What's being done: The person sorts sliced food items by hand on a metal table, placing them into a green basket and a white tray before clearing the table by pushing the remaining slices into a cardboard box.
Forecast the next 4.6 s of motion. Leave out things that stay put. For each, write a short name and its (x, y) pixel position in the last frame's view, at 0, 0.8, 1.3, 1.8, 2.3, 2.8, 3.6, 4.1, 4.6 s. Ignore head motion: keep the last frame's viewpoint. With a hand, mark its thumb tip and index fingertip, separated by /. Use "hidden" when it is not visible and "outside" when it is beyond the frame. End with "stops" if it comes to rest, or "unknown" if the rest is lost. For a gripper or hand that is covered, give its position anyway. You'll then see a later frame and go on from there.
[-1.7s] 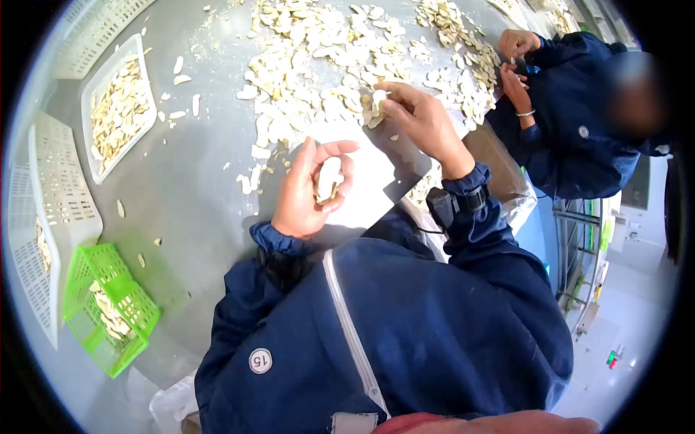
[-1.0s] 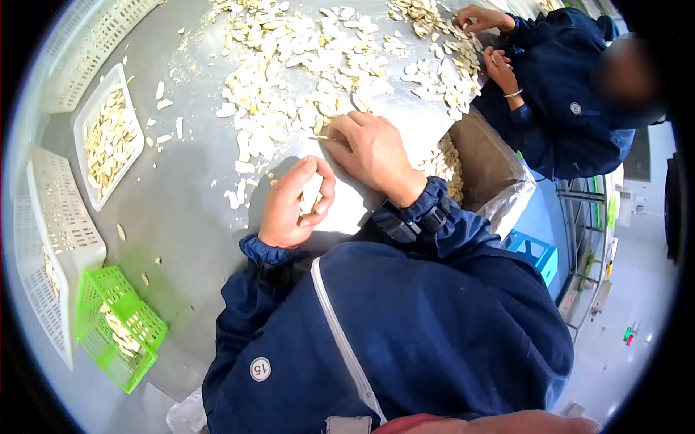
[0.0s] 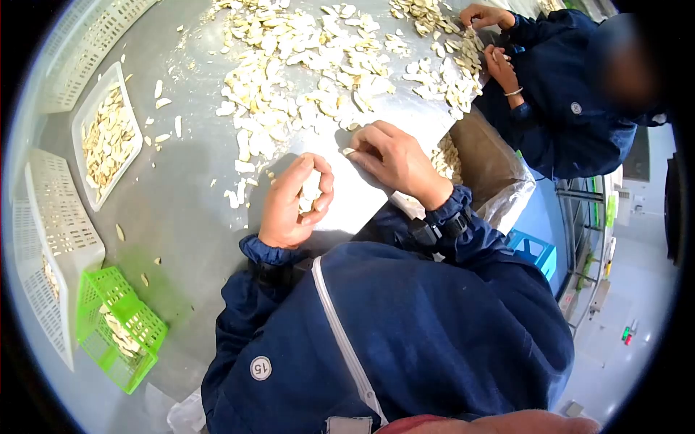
left hand: (303, 158)/(323, 170) (313, 162)/(335, 163) (295, 147)/(326, 159) (310, 161)/(332, 164) (307, 159)/(321, 171) (299, 152)/(329, 163) (300, 152)/(327, 164) (308, 160)/(324, 173) (311, 161)/(326, 174)
right hand: (356, 158)/(358, 146) (366, 121)/(363, 110) (337, 124)/(337, 110) (345, 121)/(343, 105) (343, 116)/(341, 105) (317, 125)/(320, 117) (345, 148)/(340, 135) (373, 88)/(368, 72) (378, 102)/(378, 90)

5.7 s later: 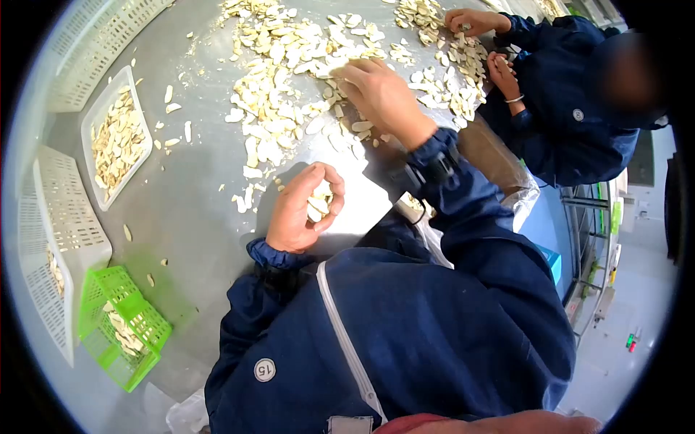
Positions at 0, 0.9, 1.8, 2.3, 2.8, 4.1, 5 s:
right hand: (342, 84)/(339, 75) (383, 128)/(381, 119) (367, 137)/(374, 128) (378, 128)/(375, 115) (354, 164)/(341, 151) (422, 110)/(422, 95) (380, 146)/(372, 130)

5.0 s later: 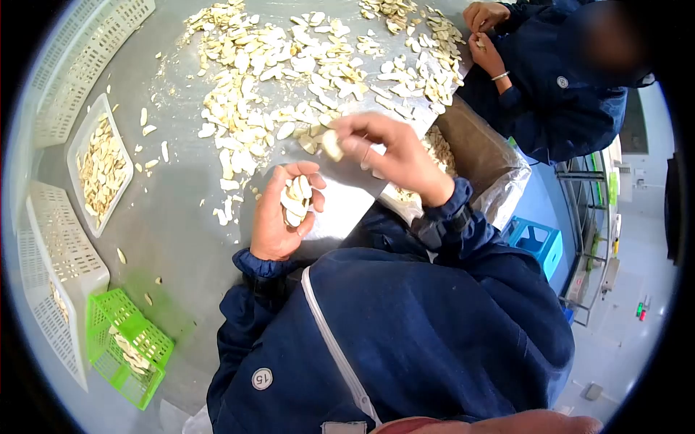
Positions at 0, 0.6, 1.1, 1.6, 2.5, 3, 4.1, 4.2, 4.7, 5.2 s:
left hand: (281, 167)/(308, 172) (284, 171)/(299, 180) (286, 174)/(302, 182) (287, 176)/(302, 184) (288, 175)/(304, 184) (286, 173)/(302, 182) (285, 178)/(305, 194) (283, 174)/(305, 185) (290, 180)/(297, 180) (281, 171)/(302, 176)
right hand: (347, 144)/(339, 128) (373, 161)/(373, 140) (425, 121)/(424, 113) (348, 101)/(348, 96) (326, 93)/(319, 74) (349, 74)/(335, 73) (298, 83)/(300, 78) (277, 107)/(277, 104) (232, 29)/(248, 21) (251, 45)/(254, 38)

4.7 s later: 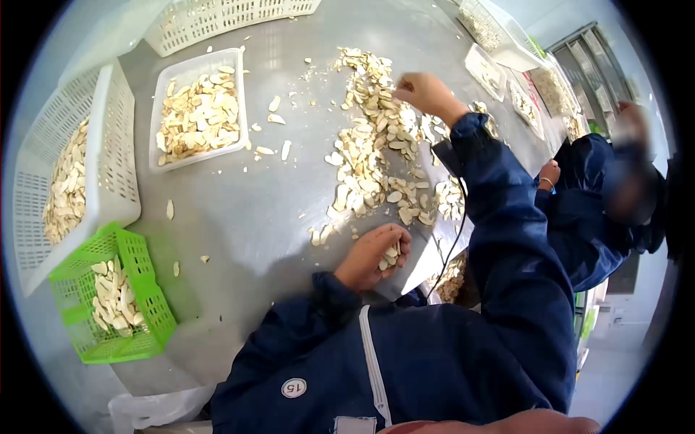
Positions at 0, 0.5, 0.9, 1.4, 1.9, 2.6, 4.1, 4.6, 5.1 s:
loose pile of pale slices: (378, 137) (378, 137) (378, 137) (378, 137) (374, 153) (378, 160) (401, 170) (391, 166) (374, 163)
left hand: (401, 237)/(406, 239) (397, 227)/(407, 237) (401, 232)/(407, 240) (393, 227)/(404, 240) (391, 219)/(404, 228) (401, 240)/(409, 246) (401, 234)/(409, 244) (385, 215)/(402, 232) (396, 228)/(402, 235)
right hand: (393, 93)/(402, 93) (399, 115)/(399, 109) (361, 101)/(362, 98) (267, 62)/(269, 41) (353, 94)/(346, 85) (397, 171)/(389, 150) (392, 165)/(383, 147) (421, 171)/(416, 159) (377, 125)/(378, 115)

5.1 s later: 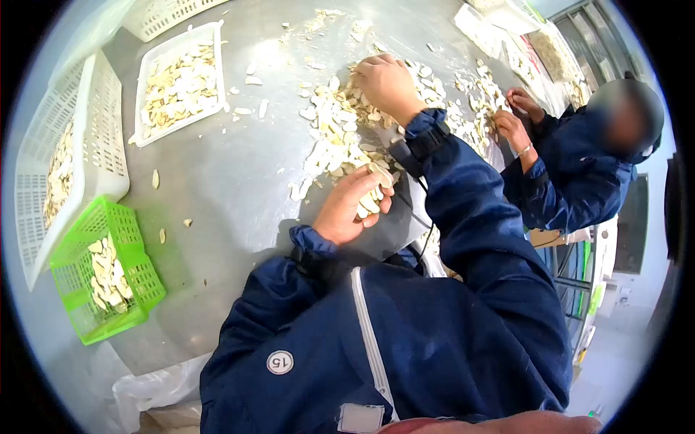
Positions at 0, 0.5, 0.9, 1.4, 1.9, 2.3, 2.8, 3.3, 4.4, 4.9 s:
handful of pale slices: (370, 199) (374, 201) (367, 184) (367, 192) (372, 203) (377, 211) (379, 213) (378, 213) hidden (382, 218)
loose pile of pale slices: (357, 117) (371, 112) (368, 109) (368, 109) (359, 115) (369, 115) (372, 111) (381, 110) (407, 114) (417, 116)
left hand: (376, 176)/(384, 184) (381, 175)/(390, 186) (359, 156)/(380, 168) (359, 161)/(381, 168) (376, 179)/(392, 185) (385, 179)/(400, 195) (390, 193)/(402, 200) (387, 178)/(400, 197) (388, 185)/(394, 203) (389, 185)/(400, 209)
right hand: (356, 77)/(357, 68) (397, 91)/(392, 78) (389, 130)/(380, 128) (376, 94)/(379, 93) (332, 127)/(318, 113) (398, 127)/(394, 121) (393, 133)/(385, 126) (381, 133)/(374, 128) (442, 162)/(437, 150) (447, 156)/(442, 143)

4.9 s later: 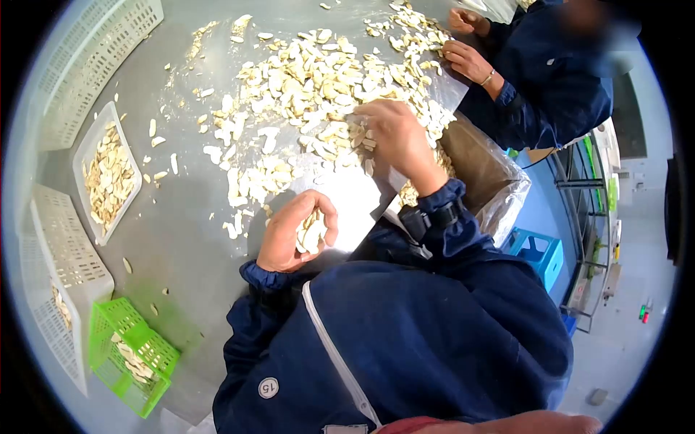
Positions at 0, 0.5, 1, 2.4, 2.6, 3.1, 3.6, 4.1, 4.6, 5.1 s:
handful of pale slices: (311, 232) (309, 232) (311, 233) (316, 243) (318, 242) (317, 242) (316, 236) (310, 220) (321, 250) (320, 249)
loose pile of pale slices: (318, 95) (310, 96) (316, 94) (304, 105) (304, 102) (306, 102) (322, 91) (327, 96) (326, 99) (323, 91)
left hand: (305, 193)/(329, 213) (304, 194)/(326, 217) (308, 194)/(328, 219) (319, 204)/(340, 229) (322, 206)/(342, 226) (319, 203)/(341, 226) (312, 200)/(335, 218) (289, 182)/(328, 193) (319, 211)/(347, 227) (318, 207)/(347, 226)
right hand: (373, 123)/(360, 111) (368, 109)/(366, 103) (373, 115)/(372, 109) (343, 134)/(335, 126) (298, 159)/(300, 140) (348, 123)/(339, 93) (309, 138)/(309, 127) (346, 171)/(338, 157) (287, 191)/(269, 180) (358, 142)/(353, 129)

